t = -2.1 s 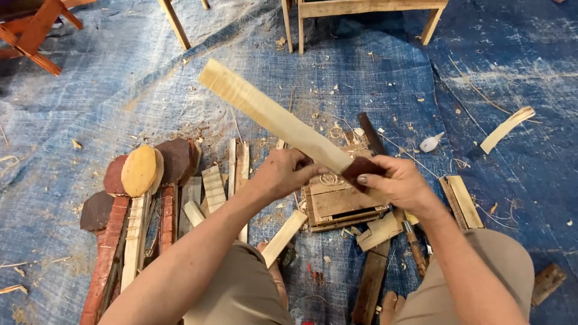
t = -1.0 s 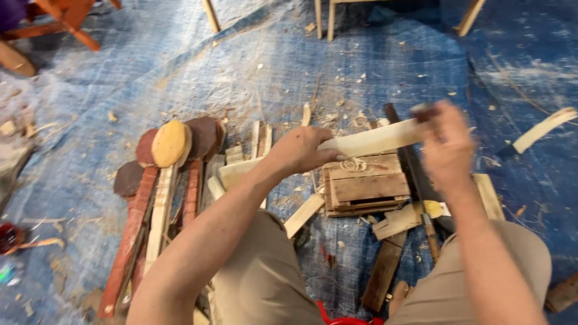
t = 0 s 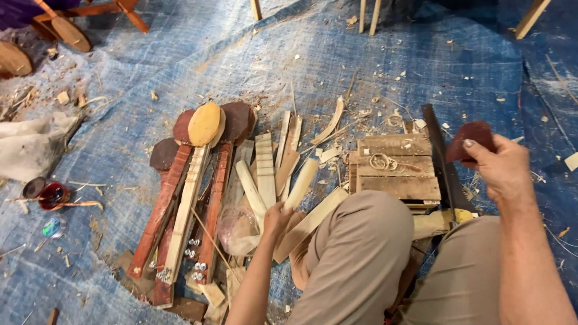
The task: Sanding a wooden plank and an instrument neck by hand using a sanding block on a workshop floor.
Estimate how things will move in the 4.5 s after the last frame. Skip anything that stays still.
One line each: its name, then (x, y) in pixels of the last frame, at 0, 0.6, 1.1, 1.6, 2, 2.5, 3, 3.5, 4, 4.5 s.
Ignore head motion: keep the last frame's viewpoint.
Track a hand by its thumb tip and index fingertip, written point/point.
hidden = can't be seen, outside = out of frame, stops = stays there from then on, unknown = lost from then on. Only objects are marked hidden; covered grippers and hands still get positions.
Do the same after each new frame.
dark red sandpaper: (471, 143) (456, 151) (446, 157) (442, 165) (441, 164) (437, 165) (437, 174) (436, 176) (456, 174) (510, 135)
long pale wooden plank: (294, 199) (291, 225) stops
pale rounded wooden strip: (253, 196) (253, 196) (256, 199) (259, 200) (257, 186) (279, 166) (293, 185) stops
grooved wooden instrument neck: (266, 176) (266, 176) (266, 176) (266, 176) (266, 176) (266, 176) (266, 176) (270, 182) (266, 128) (385, 118)
left hand: (293, 209)/(286, 207) (276, 219)/(270, 217) (275, 232)/(255, 233) (269, 235)/(257, 238) (262, 224)/(265, 223) (278, 203)/(278, 198) (270, 208)/(280, 217) (275, 222)/(260, 227) (237, 162)/(241, 168) (354, 79)/(342, 83)
right hand: (468, 145)/(471, 136) (457, 157)/(456, 146) (449, 165)/(449, 151) (447, 170)/(446, 160) (448, 171)/(446, 160) (445, 172)/(444, 160) (444, 181)/(442, 169) (441, 182)/(438, 171) (463, 178)/(458, 169) (521, 135)/(523, 129)

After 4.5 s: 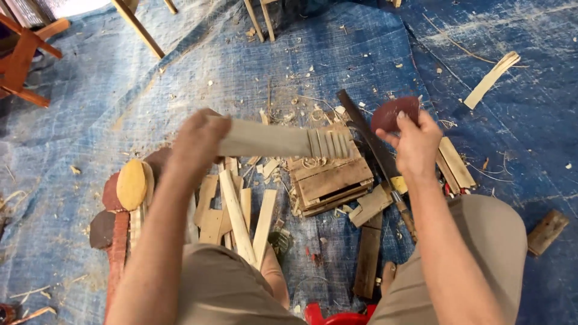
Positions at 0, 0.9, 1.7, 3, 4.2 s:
dark red sandpaper: (396, 115) (292, 129) (303, 130) (275, 132) (284, 129)
grooved wooden instrument neck: (280, 141) (292, 120) stops
left hand: (235, 116)/(230, 120) (246, 91)/(265, 92) (247, 86)/(269, 86) (249, 92)/(273, 89) (255, 85)/(279, 82)
right hand: (403, 112)/(403, 106) (299, 145)/(285, 130) (308, 140)/(297, 124) (280, 170)/(268, 141) (297, 145)/(281, 125)

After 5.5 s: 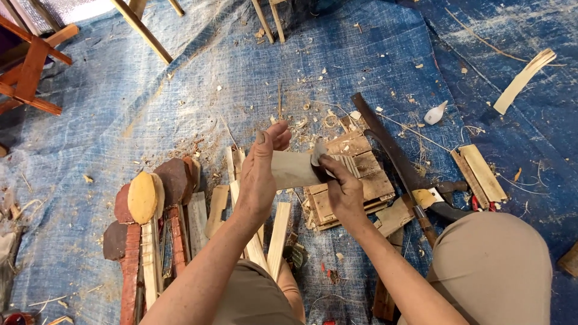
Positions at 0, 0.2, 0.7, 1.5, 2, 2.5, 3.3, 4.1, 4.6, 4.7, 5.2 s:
dark red sandpaper: (320, 162) (318, 162) (319, 166) (293, 189) (296, 182) (298, 179) (360, 155) (336, 167) (331, 165) (328, 166) (321, 172)
grooved wooden instrument neck: (309, 168) (308, 168) (307, 166) (304, 164) (310, 168) (320, 169) (316, 162) (323, 166) (322, 165) (318, 167) (317, 169)
left hand: (258, 132)/(283, 119) (255, 132)/(281, 120) (252, 129)/(280, 121) (241, 125)/(272, 121) (255, 130)/(286, 128) (273, 136)/(299, 124) (295, 148)/(296, 136) (292, 151)/(286, 146) (280, 151)/(285, 136) (280, 153)/(284, 138) (282, 153)/(291, 141)
right hand: (331, 177)/(318, 160) (330, 177)/(317, 161) (328, 178)/(314, 167) (295, 201)/(291, 192) (303, 198)/(291, 187) (307, 194)/(291, 182) (361, 165)/(362, 156) (344, 174)/(342, 164) (335, 185)/(329, 163) (332, 186)/(325, 166) (322, 194)/(319, 173)

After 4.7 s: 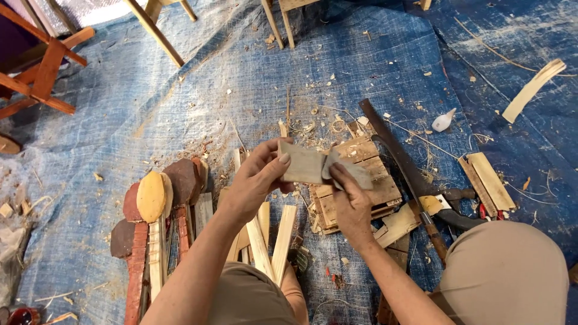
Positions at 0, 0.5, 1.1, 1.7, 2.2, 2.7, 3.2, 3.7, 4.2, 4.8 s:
grooved wooden instrument neck: (323, 168) (322, 169) (325, 172) (320, 168) (320, 168) (323, 169) (320, 169) (313, 166) stops
left hand: (286, 153)/(290, 139) (288, 153)/(297, 142) (292, 157)/(299, 144) (286, 150)/(295, 139) (286, 151)/(296, 141) (289, 153)/(300, 143) (283, 153)/(293, 143) (268, 142)/(281, 135) (269, 142)/(280, 128) (265, 140)/(278, 127)
right hand: (337, 187)/(330, 168) (327, 195)/(324, 174) (328, 200)/(322, 177) (330, 191)/(327, 168) (328, 194)/(319, 176) (330, 190)/(315, 168) (344, 178)/(337, 159) (339, 188)/(337, 172) (324, 191)/(321, 174) (333, 192)/(325, 175)

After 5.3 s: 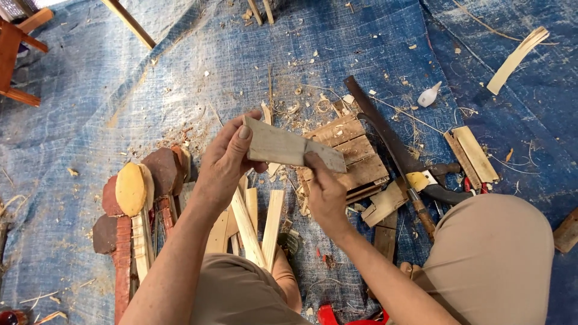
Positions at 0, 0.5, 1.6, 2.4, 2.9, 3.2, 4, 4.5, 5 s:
dark red sandpaper: (313, 156) (336, 162) (332, 160) (335, 163) (338, 164) (300, 150) (307, 146) (316, 152) (325, 157)
left hand: (245, 127)/(259, 111) (232, 124)/(247, 111) (248, 124)/(260, 107) (245, 124)/(259, 107) (238, 122)/(253, 107) (244, 124)/(258, 110) (245, 123)/(260, 107) (243, 125)/(259, 111) (240, 125)/(256, 111)
right hand: (315, 175)/(304, 157) (333, 179)/(331, 161) (331, 177)/(327, 160) (331, 175)/(323, 159) (337, 172)/(334, 157) (301, 161)/(287, 145) (311, 155)/(298, 148) (320, 164)/(303, 155) (325, 166)/(311, 156)

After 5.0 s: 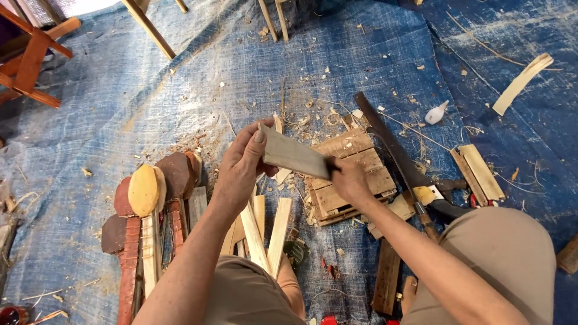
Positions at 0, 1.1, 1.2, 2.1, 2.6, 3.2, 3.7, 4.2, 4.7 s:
dark red sandpaper: (331, 166) (328, 180) (329, 178) (300, 155) (332, 169) (332, 179) (324, 172) (302, 151) (298, 161)
grooved wooden instrument neck: (301, 157) (293, 157) (293, 157) (299, 156) (298, 159) (288, 159) (292, 160) (288, 160) (285, 157)
left hand: (260, 130)/(273, 118) (257, 126)/(270, 114) (259, 128)/(272, 115) (280, 134)/(291, 119) (259, 130)/(273, 121) (243, 130)/(256, 123) (257, 135)/(269, 125) (257, 134)/(265, 126) (249, 131)/(259, 123)
right hand: (331, 175)/(318, 165) (329, 189)/(323, 182) (329, 187)/(325, 178) (307, 176)/(294, 159) (328, 172)/(324, 161) (330, 187)/(329, 184) (322, 161)/(313, 173) (305, 168)/(293, 162) (299, 174)/(290, 175)

